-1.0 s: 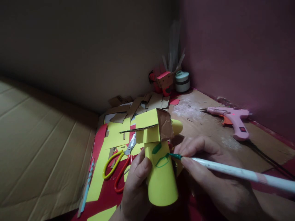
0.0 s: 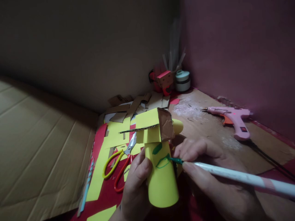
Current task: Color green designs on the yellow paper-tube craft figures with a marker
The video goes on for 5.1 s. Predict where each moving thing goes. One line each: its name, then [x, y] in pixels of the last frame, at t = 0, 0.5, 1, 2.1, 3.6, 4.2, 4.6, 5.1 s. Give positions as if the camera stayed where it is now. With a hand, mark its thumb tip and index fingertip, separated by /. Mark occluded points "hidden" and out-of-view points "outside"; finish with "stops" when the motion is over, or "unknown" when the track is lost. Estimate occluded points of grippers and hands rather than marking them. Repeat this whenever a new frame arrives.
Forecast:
left hand: [152, 156]/[161, 154] [152, 157]/[162, 154] [152, 156]/[161, 155] [152, 156]/[160, 160] [152, 157]/[160, 143] [152, 158]/[163, 149] [153, 156]/[161, 142] [150, 158]/[160, 146]
right hand: [181, 159]/[187, 168] [181, 159]/[187, 167] [181, 160]/[188, 168] [182, 161]/[188, 168] [180, 167]/[191, 178] [179, 162]/[188, 172] [181, 164]/[189, 173] [180, 161]/[187, 169]

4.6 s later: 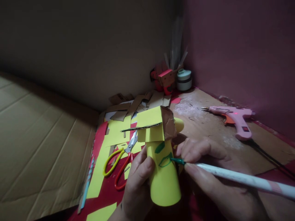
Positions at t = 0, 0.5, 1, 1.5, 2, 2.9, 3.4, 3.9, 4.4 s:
left hand: [154, 154]/[163, 141] [152, 156]/[161, 145] [151, 156]/[161, 146] [152, 157]/[162, 147] [155, 156]/[163, 145] stops
right hand: [183, 162]/[192, 171] [182, 159]/[189, 167] [182, 159]/[190, 166] [182, 158]/[190, 166] [182, 158]/[190, 164] [184, 155]/[191, 161] [183, 155]/[188, 164] [183, 156]/[189, 164] [183, 155]/[193, 164]

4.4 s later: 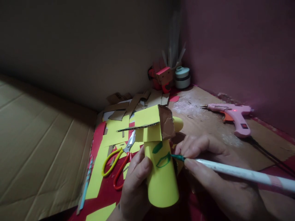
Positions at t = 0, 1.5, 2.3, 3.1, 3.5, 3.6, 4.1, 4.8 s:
white brush pen with green tip: [233, 171] [235, 171] [237, 174] [230, 177] [227, 184] [226, 187] [227, 184] [225, 188]
left hand: [152, 155]/[160, 143] [152, 156]/[160, 150] [143, 149]/[157, 147] [149, 155]/[160, 146] [151, 155]/[160, 145] [150, 156]/[160, 146] [150, 158]/[158, 157] [149, 158]/[159, 152]
right hand: [181, 155]/[191, 164] [181, 154]/[187, 162] [180, 157]/[187, 163] [178, 159]/[184, 168] [176, 164]/[184, 175] [177, 168]/[184, 178] [178, 164]/[184, 172] [178, 169]/[184, 176]

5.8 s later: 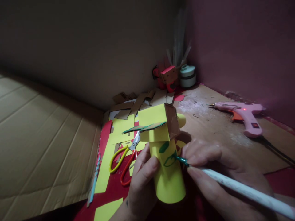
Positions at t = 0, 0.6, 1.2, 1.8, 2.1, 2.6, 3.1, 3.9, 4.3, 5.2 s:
white brush pen with green tip: [235, 185] [234, 188] [234, 187] [233, 191] [233, 190] [231, 192] [228, 193] [229, 190] [229, 191] [232, 185]
left hand: [158, 155]/[167, 149] [159, 156]/[168, 154] [159, 156]/[167, 154] [160, 156]/[167, 153] [160, 155]/[167, 157] [160, 155]/[167, 155] [160, 157]/[167, 159] [159, 154]/[166, 144] [160, 156]/[166, 156] [158, 156]/[167, 154]
right hand: [186, 165]/[193, 171] [186, 169]/[193, 176] [184, 166]/[190, 172] [183, 171]/[189, 179] [184, 168]/[192, 174] [183, 174]/[188, 181] [181, 175]/[187, 185] [184, 170]/[191, 178] [184, 175]/[190, 181] [188, 168]/[192, 172]

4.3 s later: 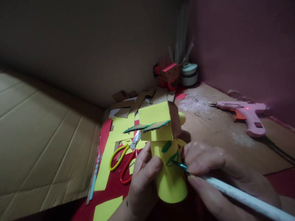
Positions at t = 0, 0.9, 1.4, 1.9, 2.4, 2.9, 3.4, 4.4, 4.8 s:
white brush pen with green tip: [234, 192] [237, 186] stops
left hand: [161, 155]/[168, 155] [160, 155]/[168, 153] [160, 152]/[169, 153] [159, 154]/[169, 152] stops
right hand: [185, 174]/[193, 181] [189, 167]/[194, 172] [188, 168]/[195, 174] [190, 168]/[197, 174] [189, 167]/[194, 173] [190, 166]/[196, 172] [191, 166]/[196, 175] stops

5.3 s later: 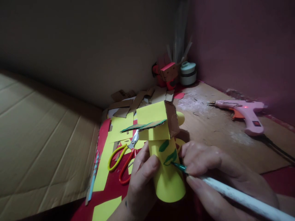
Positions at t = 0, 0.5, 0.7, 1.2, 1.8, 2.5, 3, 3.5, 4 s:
right hand: [185, 171]/[190, 182] [189, 166]/[194, 177] [188, 169]/[193, 181] [188, 169]/[194, 178] [188, 167]/[192, 176] [184, 172]/[190, 181] [186, 169]/[191, 179] [186, 175]/[189, 184] [185, 171]/[192, 179]

